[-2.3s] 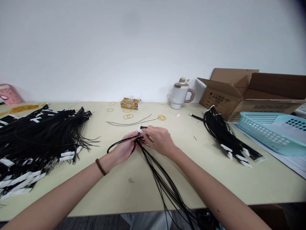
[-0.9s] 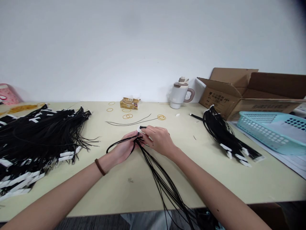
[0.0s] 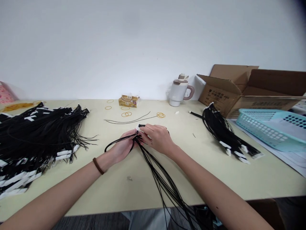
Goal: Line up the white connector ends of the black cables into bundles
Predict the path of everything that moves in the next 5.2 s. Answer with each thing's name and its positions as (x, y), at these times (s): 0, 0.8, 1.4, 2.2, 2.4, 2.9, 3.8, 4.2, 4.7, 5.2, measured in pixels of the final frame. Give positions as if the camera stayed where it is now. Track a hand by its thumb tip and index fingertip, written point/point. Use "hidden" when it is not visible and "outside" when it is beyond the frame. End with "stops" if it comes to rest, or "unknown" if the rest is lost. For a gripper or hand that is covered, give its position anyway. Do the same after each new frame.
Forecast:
bundle of black cables with white connectors: (139, 143) (139, 143) (139, 144) (139, 143) (139, 143) (139, 143) (136, 140) (136, 141) (136, 141) (133, 137)
left hand: (139, 133)/(142, 134) (140, 132)/(143, 133) (139, 133)/(142, 134) (139, 132)/(142, 133) (139, 130)/(142, 133) (138, 129)/(143, 133) (134, 127)/(141, 131) (135, 128)/(141, 131) (134, 128)/(141, 131) (133, 127)/(136, 128)
right hand: (142, 132)/(142, 134) (142, 132)/(142, 134) (142, 133)/(142, 135) (142, 133)/(143, 135) (143, 131)/(143, 133) (145, 129)/(144, 134) (145, 128)/(142, 130) (143, 130)/(140, 133) (144, 128)/(141, 131) (149, 123)/(144, 119)

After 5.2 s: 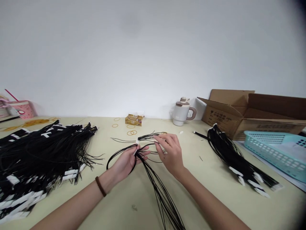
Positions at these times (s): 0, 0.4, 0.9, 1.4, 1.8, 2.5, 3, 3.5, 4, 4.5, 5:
bundle of black cables with white connectors: (141, 158) (141, 161) (143, 163) (142, 162) (138, 158) (140, 158) (140, 158) (140, 158) (140, 159) (143, 161) (145, 164)
left hand: (141, 147)/(143, 148) (141, 149)/(141, 150) (143, 151)/(144, 152) (142, 150)/(143, 152) (137, 148)/(139, 148) (139, 146)/(141, 148) (138, 145)/(141, 148) (139, 145)/(142, 148) (139, 145)/(142, 147) (142, 147)/(144, 154) (144, 150)/(146, 158)
right hand: (156, 144)/(152, 140) (143, 160)/(139, 159) (144, 161)/(139, 159) (145, 156)/(140, 155) (173, 130)/(170, 135) (151, 149)/(151, 152) (151, 150)/(152, 155) (151, 151)/(152, 156) (151, 147)/(152, 155) (149, 151)/(148, 154) (148, 152)/(146, 158)

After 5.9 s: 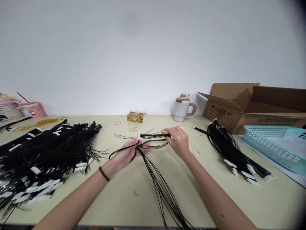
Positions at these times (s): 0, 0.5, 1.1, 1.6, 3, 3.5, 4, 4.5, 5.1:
bundle of black cables with white connectors: (142, 153) (141, 151) (143, 153) (145, 154) (135, 149) (140, 152) (140, 152) (140, 154) (141, 157)
left hand: (140, 140)/(142, 143) (139, 140)/(141, 142) (142, 143)/(142, 145) (143, 144)/(142, 146) (134, 140)/(134, 140) (139, 142)/(142, 143) (139, 142)/(142, 143) (141, 142)/(145, 144) (145, 144)/(145, 150)
right hand: (164, 132)/(163, 131) (149, 149)/(143, 149) (148, 150)/(142, 151) (148, 151)/(144, 152) unknown

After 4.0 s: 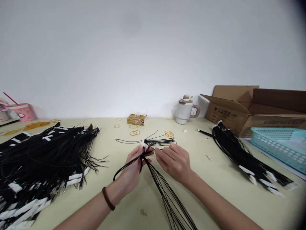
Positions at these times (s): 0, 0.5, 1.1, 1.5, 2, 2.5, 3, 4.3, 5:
left hand: (144, 147)/(148, 149) (148, 148)/(151, 151) (153, 151)/(153, 158) (145, 148)/(145, 149) (146, 149)/(148, 150) (149, 152)/(150, 153) (142, 147)/(142, 147) (144, 145)/(148, 147) (144, 146)/(149, 148)
right hand: (157, 153)/(156, 152) (157, 152)/(156, 155) (157, 153)/(152, 154) (165, 143)/(160, 134) (158, 157)/(151, 156) (152, 163)/(148, 164) (168, 139)/(164, 142) (156, 153)/(157, 160) (157, 152)/(156, 158)

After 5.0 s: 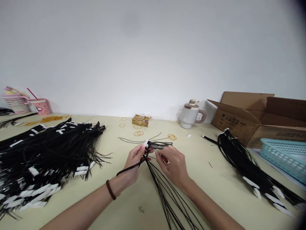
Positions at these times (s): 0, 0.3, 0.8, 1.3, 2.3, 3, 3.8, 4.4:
left hand: (147, 146)/(151, 149) (147, 146)/(151, 149) (146, 146)/(151, 149) (146, 146)/(151, 149) (148, 146)/(153, 150) (149, 147)/(154, 150) (150, 148)/(153, 153) (150, 149)/(152, 156)

